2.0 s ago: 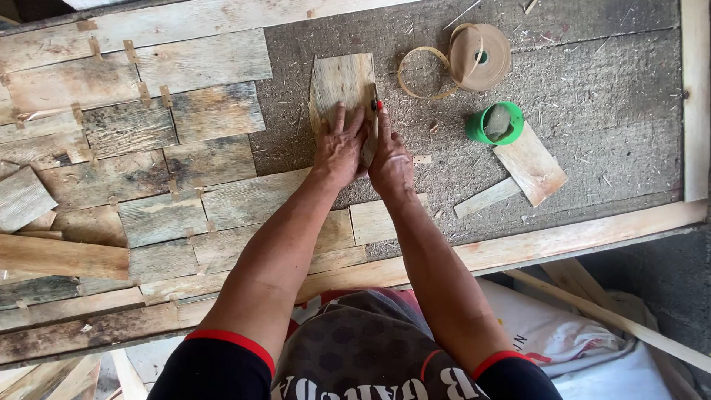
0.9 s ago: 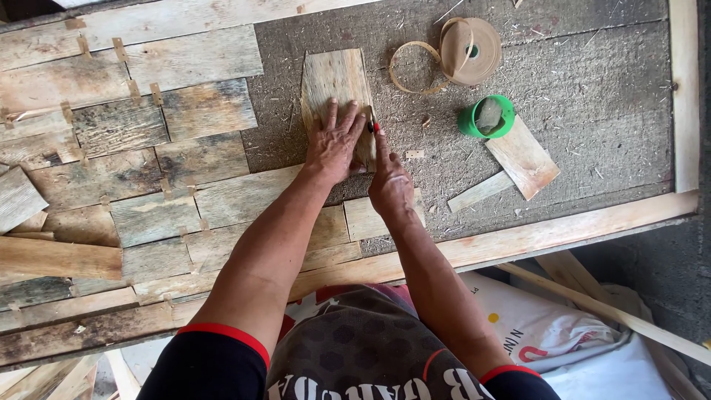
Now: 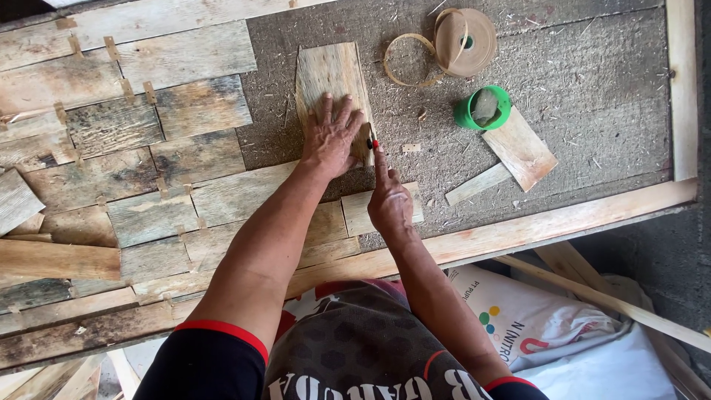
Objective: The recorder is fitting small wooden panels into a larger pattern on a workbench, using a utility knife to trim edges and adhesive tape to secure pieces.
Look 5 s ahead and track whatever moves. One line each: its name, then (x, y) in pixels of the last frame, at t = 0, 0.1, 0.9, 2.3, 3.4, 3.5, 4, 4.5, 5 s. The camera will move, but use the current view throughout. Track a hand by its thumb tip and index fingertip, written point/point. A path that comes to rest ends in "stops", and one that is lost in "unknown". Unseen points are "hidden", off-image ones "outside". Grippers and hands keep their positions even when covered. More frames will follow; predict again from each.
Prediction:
wide wood veneer panel: (332, 102) (332, 103) (333, 102) (333, 106) (328, 110) (328, 110) (317, 117) (317, 172) (296, 191)
red utility knife: (375, 147) (376, 148) (380, 161) (441, 200) (540, 175) stops
thin wood sliver: hidden hidden (373, 107) (373, 107) (283, 188) hidden hidden hidden hidden
left hand: (351, 166)/(361, 109) (352, 162)/(364, 109) (356, 162)/(370, 111) (359, 158)/(375, 117) (306, 196)/(299, 196) (262, 250)/(252, 251) (263, 364)/(252, 382) (251, 260)/(254, 249) (258, 208)/(244, 192)
right hand: (389, 191)/(384, 147) (390, 192)/(384, 148) (394, 207)/(390, 163) (435, 218)/(439, 200) (427, 167)/(436, 147) (397, 159)/(397, 141) (352, 145)/(366, 135) (310, 216)/(312, 217) (351, 190)/(347, 177)

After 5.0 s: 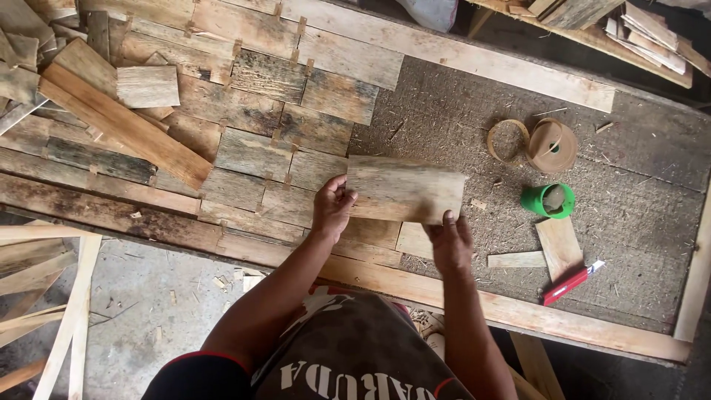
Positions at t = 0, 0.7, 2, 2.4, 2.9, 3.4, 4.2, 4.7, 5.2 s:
wide wood veneer panel: (404, 191) (439, 155) (452, 185) stops
left hand: (355, 192)/(348, 176) (309, 161)/(314, 154) (380, 195)/(401, 185) (374, 196)/(402, 184) (372, 197)/(401, 183) (399, 207)/(400, 184) (412, 225)/(400, 182) stops
right hand: (450, 211)/(447, 200) (477, 182)/(484, 179) (487, 202)/(491, 199) (485, 201)/(488, 197) (484, 199)/(489, 194) (486, 193)/(492, 191) (454, 223)/(468, 204) (440, 254)/(449, 211) (440, 254)/(447, 211)

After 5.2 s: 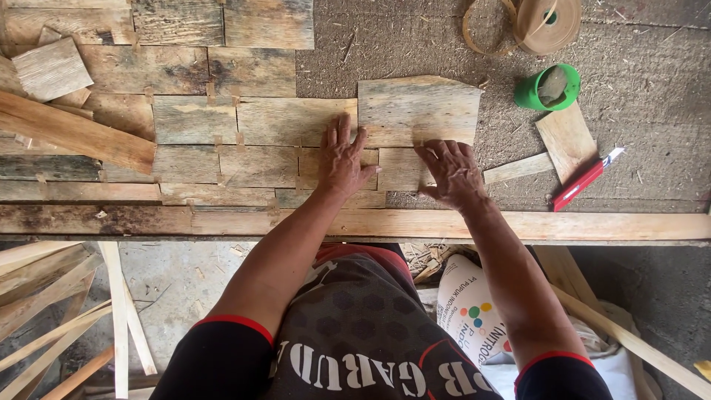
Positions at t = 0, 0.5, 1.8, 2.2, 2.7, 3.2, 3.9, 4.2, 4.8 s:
red utility knife: (584, 181) (584, 181) (584, 181) (584, 181) (595, 171) (627, 196) (393, 108) (383, 105) (382, 103)
right hand: (419, 195)/(418, 146) (446, 144)/(465, 115) (475, 119)/(482, 122) (475, 117)/(482, 123) (592, 169)/(597, 175) (617, 196)/(610, 200) (413, 107)/(399, 103) (404, 105)/(391, 101) (407, 107)/(394, 103)

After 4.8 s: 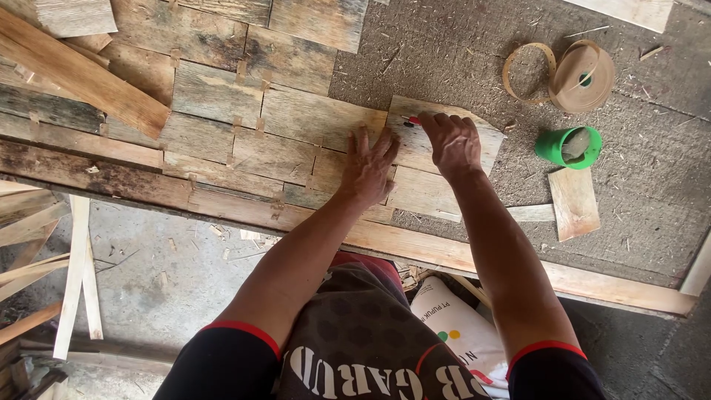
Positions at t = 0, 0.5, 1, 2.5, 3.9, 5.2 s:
wide wood veneer panel: (442, 137) (444, 137) (445, 117) (424, 71) (429, 73) (429, 78)
red utility knife: (418, 120) (419, 118) (449, 95) (457, 27) (454, 55) (454, 94)
left hand: (395, 187)/(398, 136) (405, 183)/(397, 132) (411, 128)/(406, 120) (418, 141)/(418, 88) (420, 143)/(422, 93) (419, 144)/(420, 98)
right hand: (436, 128)/(425, 121) (433, 121)/(424, 115) (461, 106)/(453, 95) (459, 73)/(457, 31) (452, 104)/(455, 61) (449, 144)/(454, 97)

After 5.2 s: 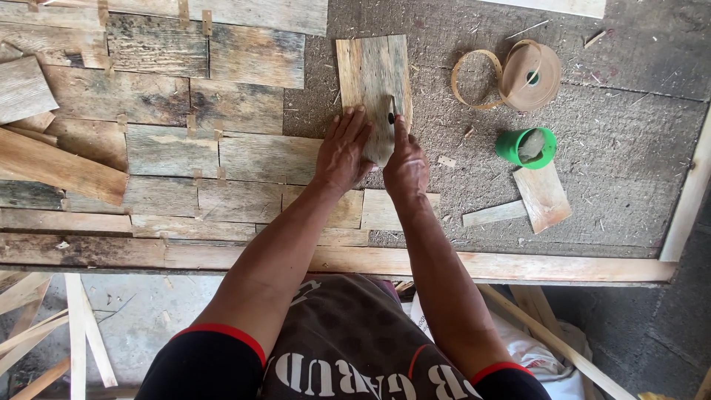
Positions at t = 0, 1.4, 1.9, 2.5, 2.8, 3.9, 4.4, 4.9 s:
red utility knife: (396, 122) (393, 167) (393, 179) (395, 137) (384, 62) (385, 58) (386, 94) (390, 131)
left hand: (375, 166)/(368, 122) (351, 149)/(381, 122) (367, 161)/(378, 123) (366, 156)/(377, 124) (370, 163)/(374, 122) (369, 161)/(374, 120) stops
right hand: (405, 163)/(402, 116) (404, 202)/(399, 160) (404, 218)/(401, 176) (405, 151)/(397, 125) (399, 88)/(389, 50) (399, 100)/(394, 49) (395, 132)/(394, 85) (400, 170)/(398, 126)

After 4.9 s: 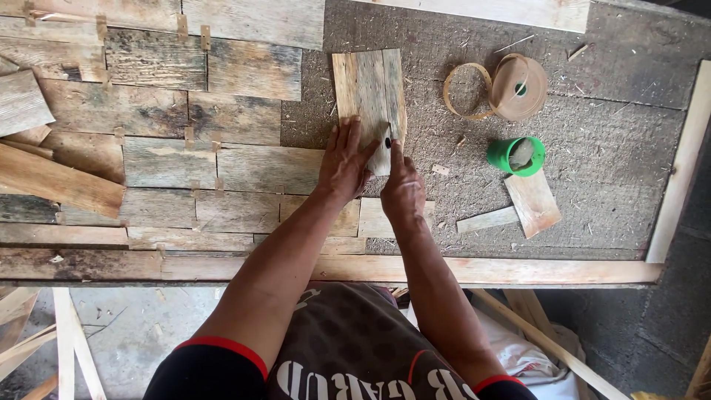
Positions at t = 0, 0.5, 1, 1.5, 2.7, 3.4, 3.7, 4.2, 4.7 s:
red utility knife: (392, 146) (394, 170) (412, 167) (394, 129) (393, 153) (396, 174) (396, 196) (483, 224) (489, 236)
left hand: (368, 171)/(379, 136) (347, 159)/(381, 133) (372, 180)/(381, 145) (371, 176)/(381, 141) (369, 171)/(382, 136) (354, 166)/(383, 134) (366, 175)/(380, 136) (357, 147)/(358, 119) (350, 142)/(334, 120)
right hand: (402, 183)/(400, 141) (407, 206)/(401, 166) (419, 177)/(408, 160) (407, 152)/(398, 117) (402, 188)/(399, 151) (405, 212)/(401, 171) (405, 233)/(403, 192) (483, 238)/(486, 235) (402, 177)/(415, 168)

